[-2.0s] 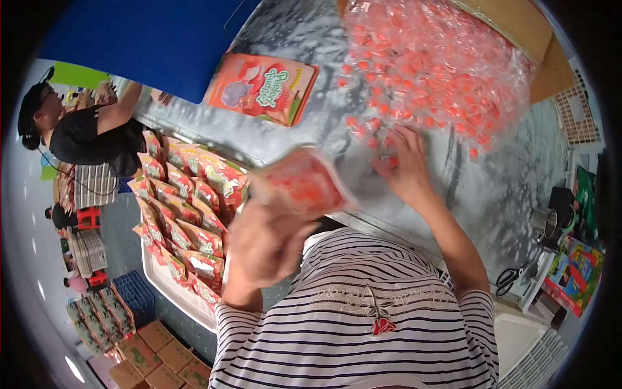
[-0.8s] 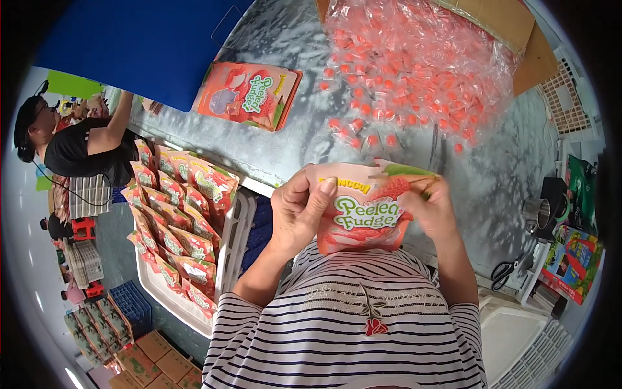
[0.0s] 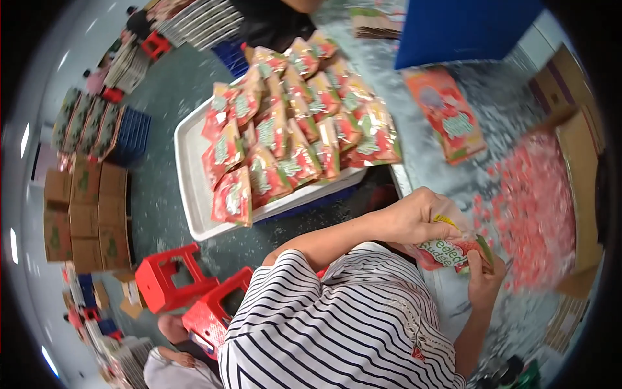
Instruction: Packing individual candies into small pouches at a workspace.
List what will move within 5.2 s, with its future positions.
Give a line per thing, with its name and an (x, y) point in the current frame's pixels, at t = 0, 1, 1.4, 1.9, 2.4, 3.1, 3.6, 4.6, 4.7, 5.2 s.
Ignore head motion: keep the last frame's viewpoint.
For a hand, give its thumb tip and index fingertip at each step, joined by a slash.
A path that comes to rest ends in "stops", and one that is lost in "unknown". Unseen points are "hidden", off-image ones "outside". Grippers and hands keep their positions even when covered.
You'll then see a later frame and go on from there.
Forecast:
pink Peeled Fudge pouch: (449, 243) (201, 104) (255, 93) (265, 94) stops
pink Peeled Fudge pouch: (447, 114) (447, 114) (447, 114) (439, 109) (441, 192) (448, 264) (438, 248) (437, 257) stops
handful of wrapped red candies: hidden hidden hidden hidden hidden (484, 227) (484, 227) (477, 219) (473, 222) (475, 256)
left hand: (452, 237)/(458, 229) (219, 126)/(204, 105) (272, 109)/(266, 90) (450, 155)/(454, 140) (443, 229)/(444, 228) (451, 264)/(475, 269) (433, 271)/(449, 268) (435, 261)/(442, 254) (434, 258)/(441, 253) (440, 260)/(448, 256)
right hand: (471, 251)/(468, 239) (312, 181)/(307, 170) (450, 244)/(442, 240) (451, 290)/(444, 284) (460, 252)/(452, 247) (459, 266)/(453, 268) (448, 267)/(443, 269) (457, 213)/(467, 207) (453, 219)/(462, 213) (456, 255)/(470, 247)

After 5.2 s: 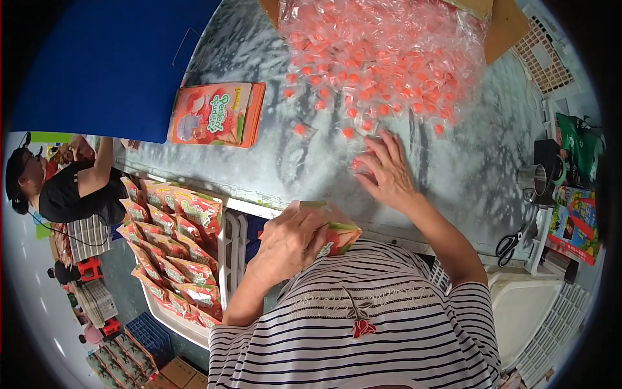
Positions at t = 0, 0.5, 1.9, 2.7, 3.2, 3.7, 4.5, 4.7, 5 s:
pink Peeled Fudge pouch: (323, 230) (334, 214) (335, 206) (320, 212) (318, 212) (314, 214) (337, 202) (328, 206) (334, 200)
handful of wrapped red candies: (369, 163) (404, 181) (377, 205) hidden hidden hidden hidden hidden hidden
handful of wrapped red candies: (361, 124) (361, 124) (361, 124) (360, 132) (359, 150) (353, 154) (370, 168) (357, 174) hidden
left hand: (323, 230)/(324, 220) (332, 221)/(332, 208) (372, 234)/(376, 222) (316, 220)/(308, 217) (312, 219)/(306, 215) (308, 220)/(301, 216) (359, 214)/(364, 205) (368, 219)/(366, 210) (354, 220)/(354, 209)
right hand: (361, 176)/(361, 158) (391, 176)/(392, 171) (381, 217)/(361, 210) (354, 144)/(357, 117) (358, 153)/(359, 130) (337, 183)/(334, 139) (355, 163)/(365, 154) (347, 151)/(353, 152) (352, 207)/(344, 191)

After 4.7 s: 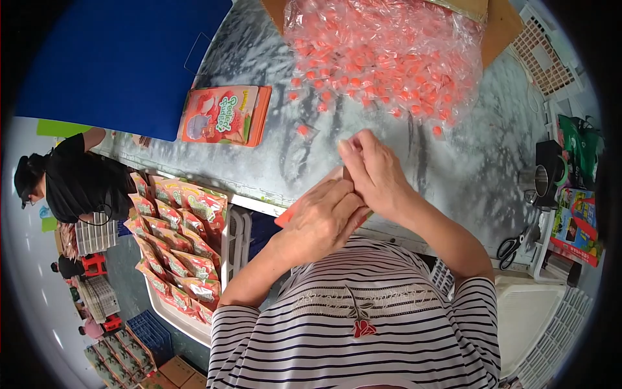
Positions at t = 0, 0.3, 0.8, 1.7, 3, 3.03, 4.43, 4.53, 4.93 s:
pink Peeled Fudge pouch: (326, 199) (332, 195) (309, 199) (301, 197) (318, 205) (319, 204) (354, 198) (358, 198) (383, 203)
handful of wrapped red candies: (309, 105) (309, 105) (309, 105) (309, 118) (376, 190) (377, 191) (364, 197) (370, 198) hidden
left hand: (364, 213)/(362, 204) (351, 214)/(350, 203) (307, 214)/(301, 211) (299, 205)/(293, 200) (310, 214)/(305, 213) (313, 215)/(307, 214) (370, 221)/(367, 213) (374, 228)/(372, 216) (373, 217)/(385, 195)
right hand: (344, 147)/(351, 149) (345, 197)/(341, 185) (317, 133)/(326, 88) (296, 144)/(298, 112) (364, 203)/(366, 171) (367, 201)/(369, 173) (397, 222)/(386, 197) (402, 222)/(392, 211) (409, 230)/(404, 221)

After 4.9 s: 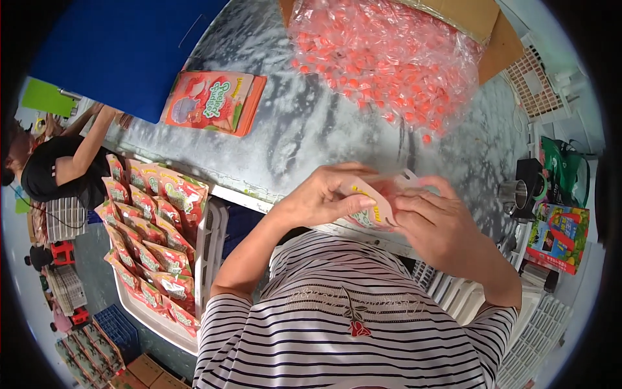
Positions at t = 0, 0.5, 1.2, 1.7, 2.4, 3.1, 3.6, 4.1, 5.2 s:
pink Peeled Fudge pouch: (379, 202) (381, 220) (366, 200) (361, 203) (227, 195) (100, 283) (114, 246) (113, 274) hidden
pink Peeled Fudge pouch: (211, 101) (211, 101) (211, 101) (211, 101) (211, 101) (211, 101) (211, 101) (212, 102) (345, 214)
left hand: (368, 216)/(380, 195) (378, 211)/(387, 204) (333, 176)/(343, 186) (343, 182)/(347, 179) (311, 197)/(231, 164) (125, 277)/(108, 279) (124, 240)/(110, 240) (227, 163)/(214, 145) (318, 239)/(341, 221)
right hand: (404, 230)/(401, 221) (388, 246)/(396, 232) (391, 181)/(386, 175) (389, 182)/(382, 177) (305, 151)/(295, 146) (266, 188)/(264, 184) (274, 117)/(284, 118) (248, 113)/(264, 108) (345, 237)/(355, 238)

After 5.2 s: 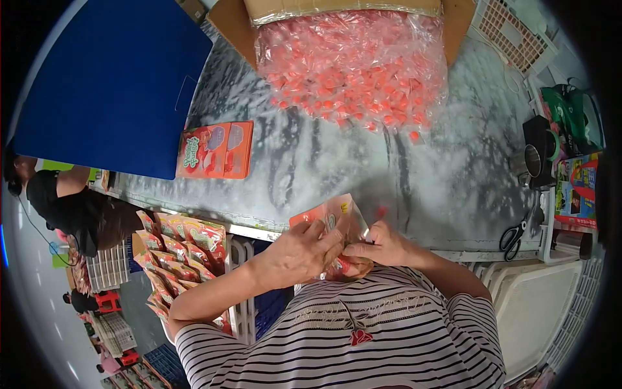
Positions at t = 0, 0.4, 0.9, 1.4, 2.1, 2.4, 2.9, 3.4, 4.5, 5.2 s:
pink Peeled Fudge pouch: (332, 231) (325, 251) (315, 240) (294, 250) (285, 241) (276, 246) (295, 238) (298, 239) (294, 236) (300, 237)
handful of wrapped red candies: hidden hidden hidden hidden (352, 115) (355, 144) (377, 195) stops
left hand: (319, 258)/(338, 238) (313, 275)/(333, 254) (328, 287)/(336, 271) (366, 277)/(363, 260) (304, 253)/(297, 248) (298, 251)/(288, 249) (310, 245)/(304, 244) (310, 244)/(305, 244) (317, 244)/(314, 241) (311, 241)/(308, 239)
right hand: (345, 252)/(359, 251) (330, 264)/(338, 259) (347, 221)/(353, 226) (364, 206)/(366, 206) (341, 148)/(344, 110) (343, 158)/(340, 127) (446, 164)/(435, 155) (397, 202)/(402, 174) (353, 178)/(353, 163) (429, 192)/(439, 163)

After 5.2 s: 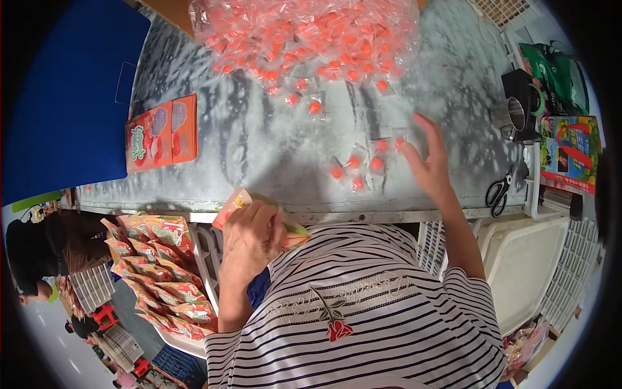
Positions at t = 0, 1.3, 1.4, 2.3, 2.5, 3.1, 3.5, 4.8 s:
pink Peeled Fudge pouch: (262, 219) (291, 176) (296, 172) (315, 166) (322, 165) (293, 165) (233, 194) (224, 202)
handful of wrapped red candies: (366, 163) (327, 151) (329, 138) (351, 163) (354, 158) hidden hidden hidden
handful of wrapped red candies: hidden hidden hidden (303, 93) (303, 93) (303, 93) (287, 77) (317, 139)
left hand: (278, 220)/(273, 218) (319, 196)/(317, 178) (319, 191)/(317, 171) (330, 187)/(334, 170) (334, 189)/(335, 174) (307, 209)/(310, 190) (241, 216)/(233, 214) (228, 222)/(219, 225)
right hand: (405, 148)/(414, 115) (327, 117)/(313, 128) (329, 111)/(319, 120) (339, 145)/(330, 154) (350, 151)/(334, 154) (338, 169)/(318, 168) (275, 105)/(264, 79) (327, 176)/(298, 123)

